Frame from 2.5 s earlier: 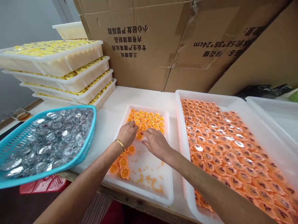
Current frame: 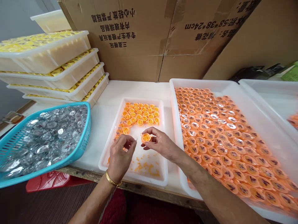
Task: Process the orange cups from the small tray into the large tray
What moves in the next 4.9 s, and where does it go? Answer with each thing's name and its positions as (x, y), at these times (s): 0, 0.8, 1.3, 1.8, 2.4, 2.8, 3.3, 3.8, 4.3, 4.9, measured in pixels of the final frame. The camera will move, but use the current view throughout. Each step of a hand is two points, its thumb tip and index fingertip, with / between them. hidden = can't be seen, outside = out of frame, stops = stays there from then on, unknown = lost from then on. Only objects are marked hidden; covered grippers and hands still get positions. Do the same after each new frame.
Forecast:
clear plastic lid: (136, 140) (138, 140) (140, 139) (141, 140) (143, 139) (142, 140) (145, 137) (146, 137) hidden hidden
left hand: (135, 141)/(134, 143) (137, 141)/(134, 140) (140, 139)/(136, 132) (139, 141)/(141, 132) (141, 142)/(147, 131) (143, 139)/(138, 132) (145, 140)/(145, 138) (145, 136)/(146, 136) (148, 135)/(146, 136) (145, 137)/(146, 139)
right hand: (144, 143)/(143, 135) (146, 140)/(143, 132) (147, 139)/(143, 131) (146, 137)/(144, 132) (145, 137)/(144, 131) (145, 139)/(143, 131) (142, 141)/(143, 135) (143, 141)/(141, 136) (142, 138)/(142, 137) (141, 142)/(141, 141)

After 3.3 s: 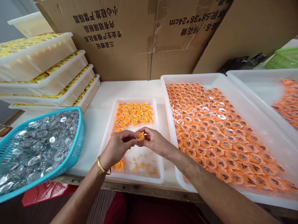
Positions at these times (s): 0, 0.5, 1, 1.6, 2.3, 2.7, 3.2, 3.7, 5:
left hand: (138, 140)/(139, 138) (139, 135)/(140, 136) (141, 134)/(140, 135) (139, 137)/(140, 139) (140, 135)/(137, 136) (141, 134)/(139, 137) (137, 134)/(136, 131) (136, 136)/(135, 135) (140, 135)/(135, 133)
right hand: (136, 142)/(136, 135) (137, 141)/(135, 137) (136, 139)/(136, 137) (135, 143)/(135, 141) (136, 141)/(135, 140) (140, 138)/(135, 137) (137, 138)/(134, 133) (136, 139)/(135, 131) (139, 135)/(135, 132)

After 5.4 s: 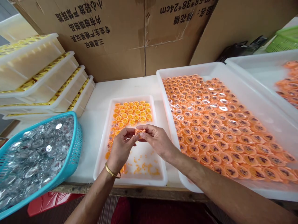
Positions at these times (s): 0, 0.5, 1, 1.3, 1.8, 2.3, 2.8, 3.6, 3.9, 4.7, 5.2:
left hand: (140, 134)/(138, 132) (139, 135)/(139, 127) (140, 136)/(144, 131) (140, 137)/(145, 133) (141, 137)/(147, 135) (139, 133)/(142, 130) (138, 136)/(143, 132) (139, 135)/(145, 132) (139, 136)/(142, 129) (139, 134)/(136, 124) (142, 132)/(139, 124)
right hand: (138, 133)/(136, 128) (140, 128)/(137, 126) (141, 126)/(139, 131) (142, 127)/(140, 133) (142, 127)/(140, 134) (141, 133)/(137, 130) (140, 131)/(139, 134) (143, 130)/(140, 132) (143, 127)/(140, 124) (138, 133)/(135, 122) (143, 131)/(137, 122)

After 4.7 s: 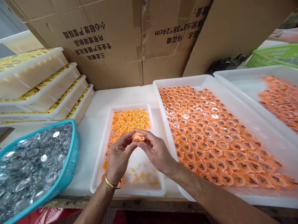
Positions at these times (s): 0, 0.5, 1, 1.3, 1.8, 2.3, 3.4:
left hand: (137, 142)/(135, 132) (141, 140)/(137, 133) (135, 141)/(137, 139) (136, 142)/(137, 139) (139, 143)/(137, 144) (137, 139)/(139, 134) (141, 142)/(144, 132)
right hand: (137, 141)/(133, 130) (141, 139)/(136, 130) (134, 145)/(133, 131) (137, 145)/(132, 132) (138, 146)/(131, 135) (140, 138)/(134, 131) (144, 132)/(140, 133)

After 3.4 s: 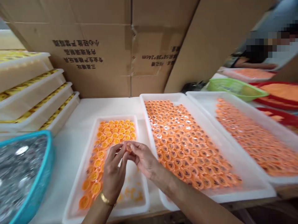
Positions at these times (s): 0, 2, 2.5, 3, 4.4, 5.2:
orange cup: (129, 148) (176, 99) hidden hidden hidden hidden
orange cup: hidden (106, 166) (106, 166) (105, 165) (118, 164) (118, 157)
right hand: (130, 144)/(126, 145) (171, 98)/(171, 97) (123, 142)/(119, 141) (105, 172)/(105, 162) (117, 169)/(115, 163) (114, 164)/(117, 154)

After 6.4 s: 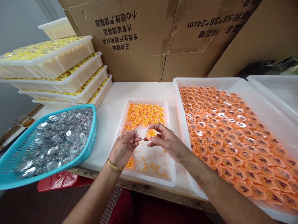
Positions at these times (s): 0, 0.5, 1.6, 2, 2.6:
orange cup: (151, 134) (151, 134) (153, 134) (153, 133) (153, 140)
clear plastic lid: (136, 134) (139, 132) (144, 136) (148, 134) (150, 139)
left hand: (135, 131)/(136, 132) (136, 130)/(137, 131) (139, 131)/(140, 133) (149, 129)/(147, 134) (156, 138)/(162, 134)
right hand: (150, 137)/(149, 129) (150, 138)/(149, 129) (151, 138)/(149, 130) (150, 138)/(146, 129) (152, 142)/(150, 138)

